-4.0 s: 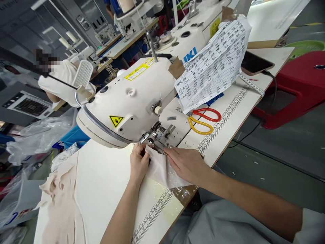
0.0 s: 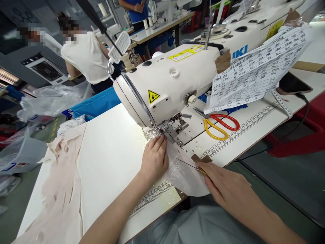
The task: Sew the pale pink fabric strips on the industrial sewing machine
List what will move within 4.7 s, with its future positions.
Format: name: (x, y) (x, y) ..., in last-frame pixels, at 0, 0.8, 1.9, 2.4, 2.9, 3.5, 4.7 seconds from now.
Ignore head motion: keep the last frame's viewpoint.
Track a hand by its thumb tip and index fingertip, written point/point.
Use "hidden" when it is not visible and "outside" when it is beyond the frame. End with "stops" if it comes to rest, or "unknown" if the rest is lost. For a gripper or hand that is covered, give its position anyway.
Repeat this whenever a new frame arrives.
pale pink fabric piece: (183, 173) (182, 171) (171, 164) (177, 160) (176, 154) (173, 151) (139, 125)
wooden-handled awl: (197, 169) (188, 164) (179, 159) (191, 161) (199, 159) (199, 159) (170, 151)
left hand: (163, 151)/(168, 139) (168, 153)/(169, 141) (159, 147)/(162, 137) (170, 154)/(170, 143) (169, 157)/(171, 145) (172, 157)/(171, 145) (162, 148)/(165, 139)
right hand: (208, 173)/(196, 165) (201, 168)/(189, 161) (188, 165)/(179, 160) (199, 166)/(190, 162) (201, 163)/(195, 160) (201, 163)/(195, 161) (173, 158)/(168, 154)

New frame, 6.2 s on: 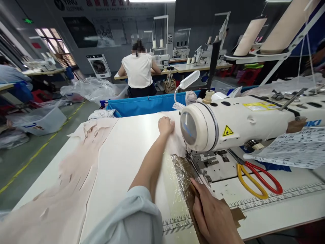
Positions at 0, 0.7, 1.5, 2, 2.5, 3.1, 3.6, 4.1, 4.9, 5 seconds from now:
pale pink fabric piece: (175, 137) (163, 159) (163, 159) (165, 160) (157, 161) (158, 168) (158, 167) (157, 175) (158, 171) (158, 170)
wooden-handled awl: hidden (184, 179) (182, 181) (180, 188) (179, 172) (177, 158) (179, 160) (178, 163) (179, 157) (178, 156)
left hand: (173, 120)/(172, 120) (172, 189)/(172, 169) (169, 183)/(172, 168) (166, 182)/(166, 163) (169, 193)/(177, 190) (160, 186)/(171, 182) (159, 191)/(164, 197) (158, 207)/(164, 208) (158, 215)/(162, 217) (158, 217)/(161, 218)
right hand: (199, 197)/(191, 180) (186, 192)/(180, 184) (177, 189)/(178, 191) (179, 194)/(178, 193) (175, 178)/(165, 159) (170, 162)/(163, 147) (173, 164)/(167, 148) (172, 170)/(164, 151) (172, 162)/(169, 148) (172, 162)/(169, 148)

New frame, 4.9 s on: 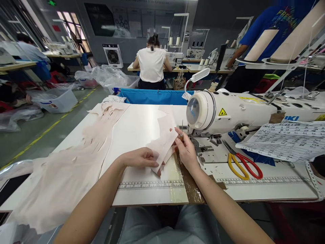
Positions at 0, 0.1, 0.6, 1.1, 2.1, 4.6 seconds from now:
pale pink fabric piece: (165, 141) (164, 141) (164, 141) (165, 136) (157, 142) hidden
wooden-handled awl: (182, 135) (181, 135) (181, 135) (182, 137) (172, 143) (214, 160)
paper sheet with handwritten chart: (285, 141) (285, 141) (285, 141) (285, 141) (285, 141) (319, 97)
left hand: (162, 166)/(163, 172) (162, 167)/(163, 172) (162, 165)/(156, 169) (150, 144)/(148, 143) (147, 140)/(143, 136) outside
right hand: (176, 137)/(174, 128) (175, 137)/(174, 129) (174, 138)/(174, 129) (178, 139)/(173, 137) (169, 149)/(161, 148) (298, 132)/(288, 134)

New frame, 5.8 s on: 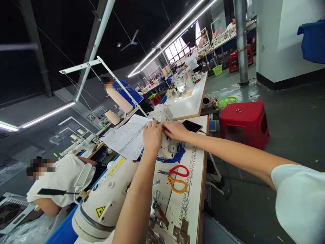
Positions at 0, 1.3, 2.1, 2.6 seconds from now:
paper sheet with handwritten chart: (127, 137) (128, 136) (159, 128) (155, 163)
left hand: (161, 128)/(161, 128) (162, 131)/(161, 126) (151, 150)/(154, 138) (176, 197)/(173, 179)
right hand: (163, 131)/(163, 128) (170, 136)/(170, 133) unknown

